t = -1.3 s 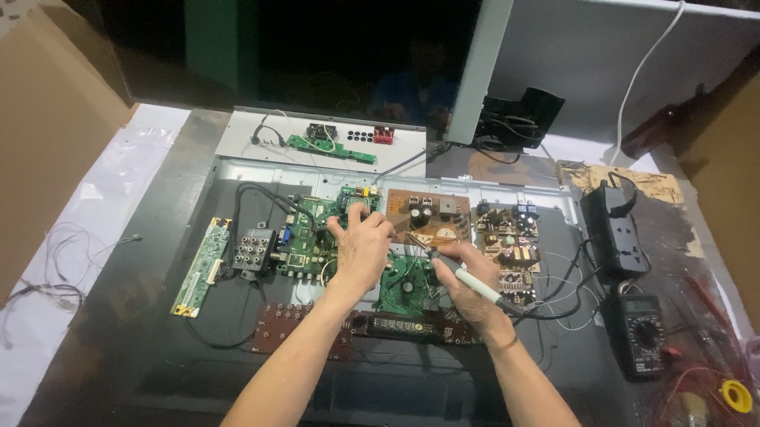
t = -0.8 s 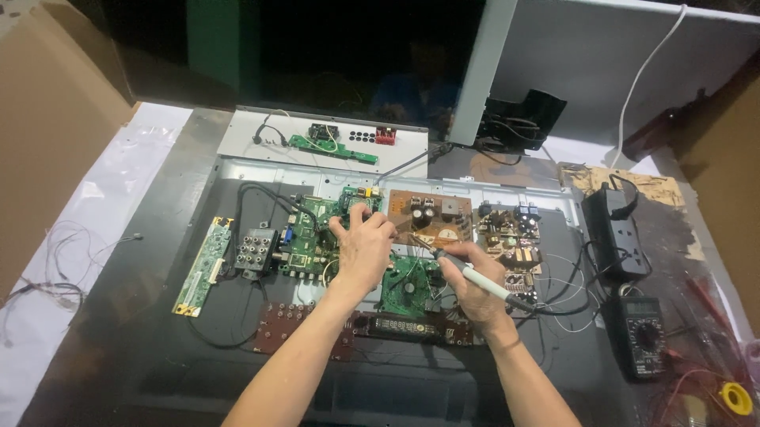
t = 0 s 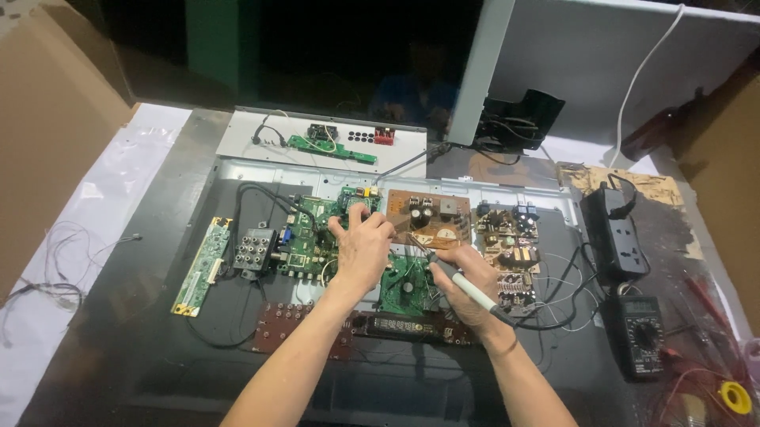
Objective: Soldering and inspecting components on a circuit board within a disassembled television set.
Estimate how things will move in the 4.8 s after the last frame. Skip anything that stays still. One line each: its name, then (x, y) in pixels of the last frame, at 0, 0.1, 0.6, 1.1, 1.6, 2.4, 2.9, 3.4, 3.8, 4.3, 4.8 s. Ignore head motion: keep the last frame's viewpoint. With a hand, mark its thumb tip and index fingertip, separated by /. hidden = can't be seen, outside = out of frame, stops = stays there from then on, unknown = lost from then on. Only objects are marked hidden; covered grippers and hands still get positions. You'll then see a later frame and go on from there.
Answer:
white-handled soldering iron: (461, 280) (463, 279) (466, 276) (465, 276) (465, 276) (467, 277) (466, 277) (465, 275) (467, 277) (607, 279) (671, 308)
right hand: (429, 264)/(433, 255) (428, 264)/(433, 255) (432, 262)/(438, 253) (433, 260)/(437, 251) (431, 260)/(437, 251) (432, 261)/(438, 252) (433, 261)/(438, 252) (432, 260)/(438, 251) (432, 261)/(439, 251) (574, 258)/(582, 242) (666, 284)/(648, 288)

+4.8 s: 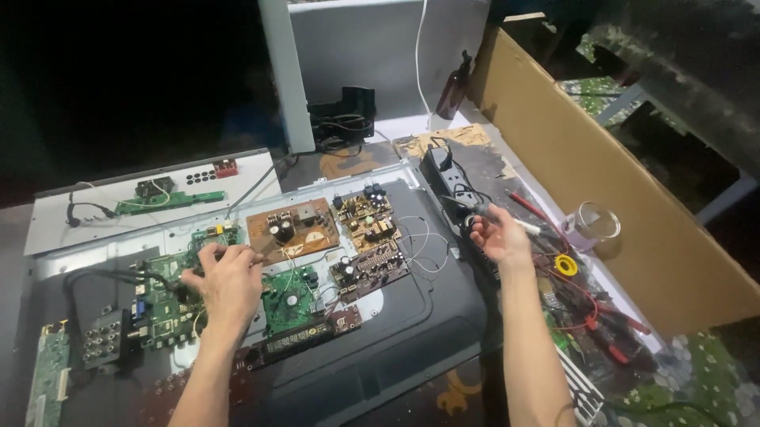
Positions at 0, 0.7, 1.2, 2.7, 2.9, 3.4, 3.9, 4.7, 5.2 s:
white-handled soldering iron: (505, 221) (485, 205) (485, 212) stops
left hand: (255, 261)/(260, 264) (255, 264)/(260, 266) (258, 267)/(262, 267) (327, 336)/(316, 327) (319, 329)/(312, 334) (327, 328)/(316, 318) (294, 329)/(285, 321) (274, 331)/(273, 330) (270, 331)/(267, 328)
right hand: (493, 205)/(485, 213) (472, 190)/(484, 200) (476, 203)/(486, 210) (367, 303)/(369, 300) (363, 300)/(362, 294) (416, 296)/(414, 278) (605, 307)/(605, 296) (572, 330)/(582, 320) (585, 321)/(589, 325)

